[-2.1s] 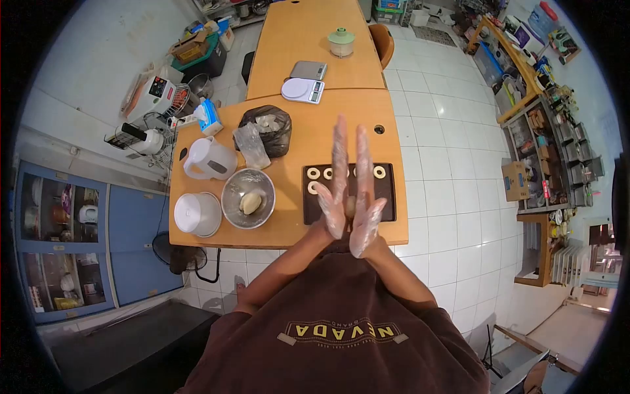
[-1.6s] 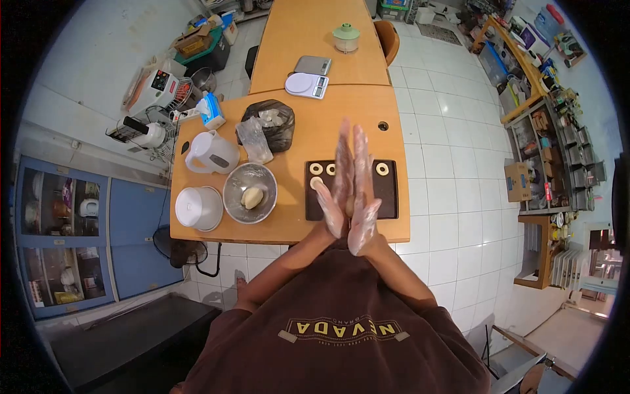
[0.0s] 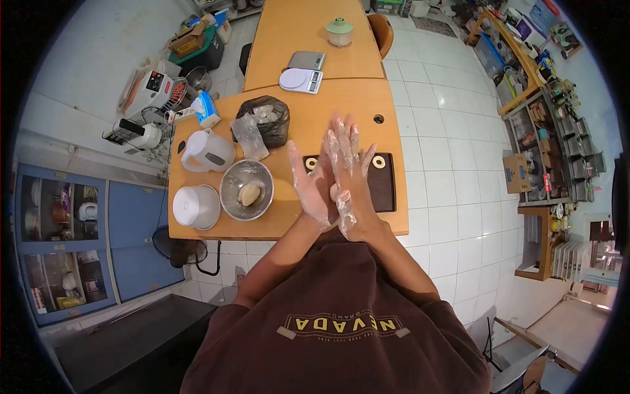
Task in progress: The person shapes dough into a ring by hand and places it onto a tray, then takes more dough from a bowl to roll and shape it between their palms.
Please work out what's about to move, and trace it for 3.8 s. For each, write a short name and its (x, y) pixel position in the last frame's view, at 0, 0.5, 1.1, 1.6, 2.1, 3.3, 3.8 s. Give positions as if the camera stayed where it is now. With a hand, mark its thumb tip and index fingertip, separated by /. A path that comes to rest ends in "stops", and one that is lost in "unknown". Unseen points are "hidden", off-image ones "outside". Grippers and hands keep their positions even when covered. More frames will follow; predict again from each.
small piece of dough: (335, 192) (333, 187) (342, 184) (343, 175) (341, 185) (348, 200) (348, 198)
left hand: (284, 145)/(337, 116) (288, 143)/(341, 120) (302, 145)/(335, 132) (332, 181)/(335, 167) (331, 192)/(331, 174) (339, 206)/(340, 190) (340, 207)/(339, 193)
right hand: (342, 192)/(334, 130) (343, 196)/(341, 170) (340, 197)/(347, 171) (342, 189)/(350, 162) (342, 194)/(347, 177) (349, 208)/(354, 193) (348, 206)/(354, 193)

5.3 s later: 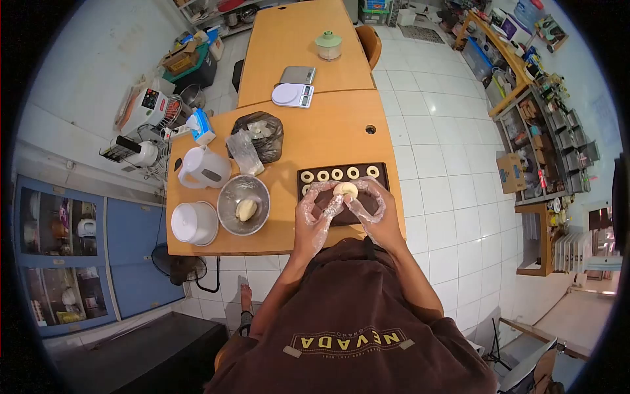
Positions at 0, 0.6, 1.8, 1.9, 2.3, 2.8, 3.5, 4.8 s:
left hand: (339, 200)/(337, 185) (340, 198)/(338, 186) (344, 209)/(339, 196) (344, 207)/(338, 194) (332, 195)/(333, 185) (328, 195)/(325, 181) (318, 182)/(331, 175) (327, 191)/(332, 183)
right hand: (346, 198)/(349, 191) (349, 197)/(350, 187) (350, 208)/(351, 196) (346, 206)/(351, 195) (340, 196)/(340, 189) (333, 195)/(335, 190) (340, 192)/(341, 188) (340, 196)/(340, 185)

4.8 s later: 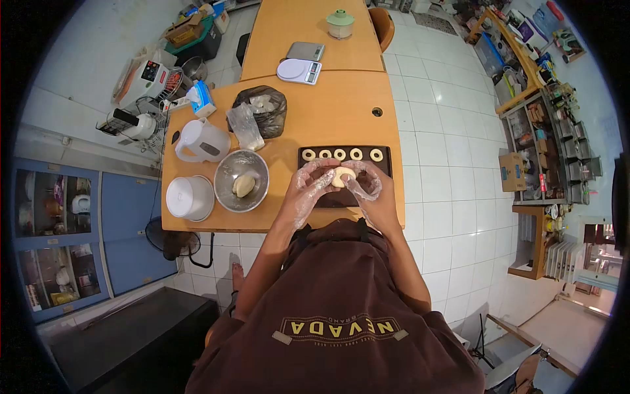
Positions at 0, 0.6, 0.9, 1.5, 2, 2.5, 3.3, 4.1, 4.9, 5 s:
small piece of dough: (343, 176) (344, 180) (342, 182) (335, 181) (333, 181) (332, 180) (335, 180) (333, 184) (343, 194) (345, 197)
left hand: (332, 172)/(338, 164) (336, 180)/(338, 169) (335, 180)/(337, 171) (329, 179)/(330, 171) (333, 185)/(332, 171) (329, 180)/(329, 164) (332, 181)/(335, 170) (322, 176)/(326, 170) (340, 189)/(343, 185) (342, 190)/(345, 187)
right hand: (345, 178)/(346, 167) (343, 184)/(345, 171) (341, 187)/(346, 169) (343, 184)/(340, 168) (341, 185)/(341, 168) (341, 183)/(339, 167) (337, 183)/(338, 170) (338, 189)/(341, 183) (348, 192)/(350, 184) (352, 194)/(352, 187)

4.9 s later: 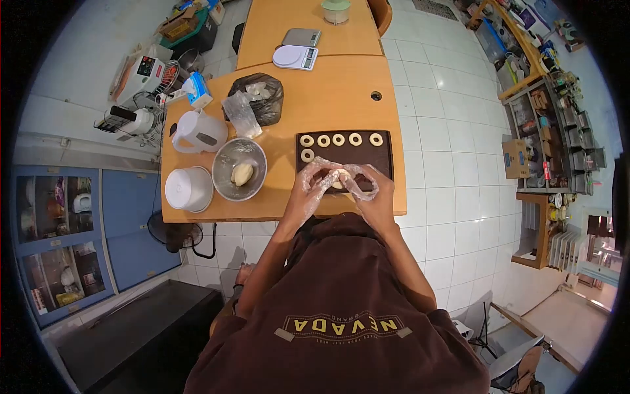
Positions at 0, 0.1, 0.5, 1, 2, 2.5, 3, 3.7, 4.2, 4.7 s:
small piece of dough: (340, 179) (342, 182) (336, 181) (307, 168) (275, 154) (272, 155) (279, 150) (283, 155) (287, 161) (284, 156)
left hand: (336, 174)/(340, 170) (338, 175)/(341, 172) (333, 178)/(338, 172) (305, 164)/(311, 157) (276, 152)/(277, 145) (271, 150)/(272, 143) (274, 150)/(277, 142) (278, 151)/(283, 146) (285, 152)/(289, 151) (281, 151)/(284, 149)
right hand: (345, 178)/(347, 169) (348, 179)/(349, 172) (347, 178)/(347, 173) (320, 163)/(320, 154) (279, 150)/(283, 146) (273, 151)/(277, 143) (279, 152)/(284, 137) (284, 159)/(290, 143) (291, 164)/(291, 149) (294, 155)/(293, 145)

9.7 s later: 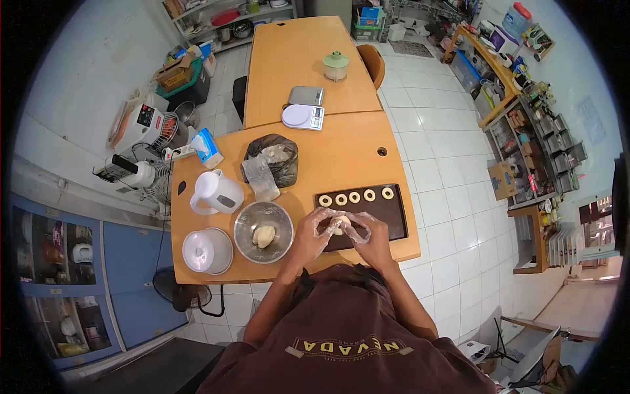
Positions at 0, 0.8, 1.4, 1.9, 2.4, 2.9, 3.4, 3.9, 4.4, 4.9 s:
small piece of dough: (341, 225) (337, 227) (341, 216) (343, 219) (343, 220) (350, 215) (350, 214) (346, 219) stops
left hand: (337, 224)/(340, 214) (337, 220)/(338, 216) (340, 215)/(342, 205) (339, 213)/(341, 203) (342, 215)/(345, 208) (345, 217)/(346, 203) (346, 216)/(347, 203) (343, 218)/(346, 206) (343, 219)/(347, 211) (338, 213)/(343, 207)
right hand: (346, 226)/(349, 217) (344, 225)/(343, 219) (351, 213)/(351, 208) (354, 215)/(352, 212) (352, 219)/(352, 214) (363, 214)/(363, 209) (359, 213)/(360, 206) (354, 214)/(354, 209) (350, 218)/(350, 212) (346, 221)/(347, 212)

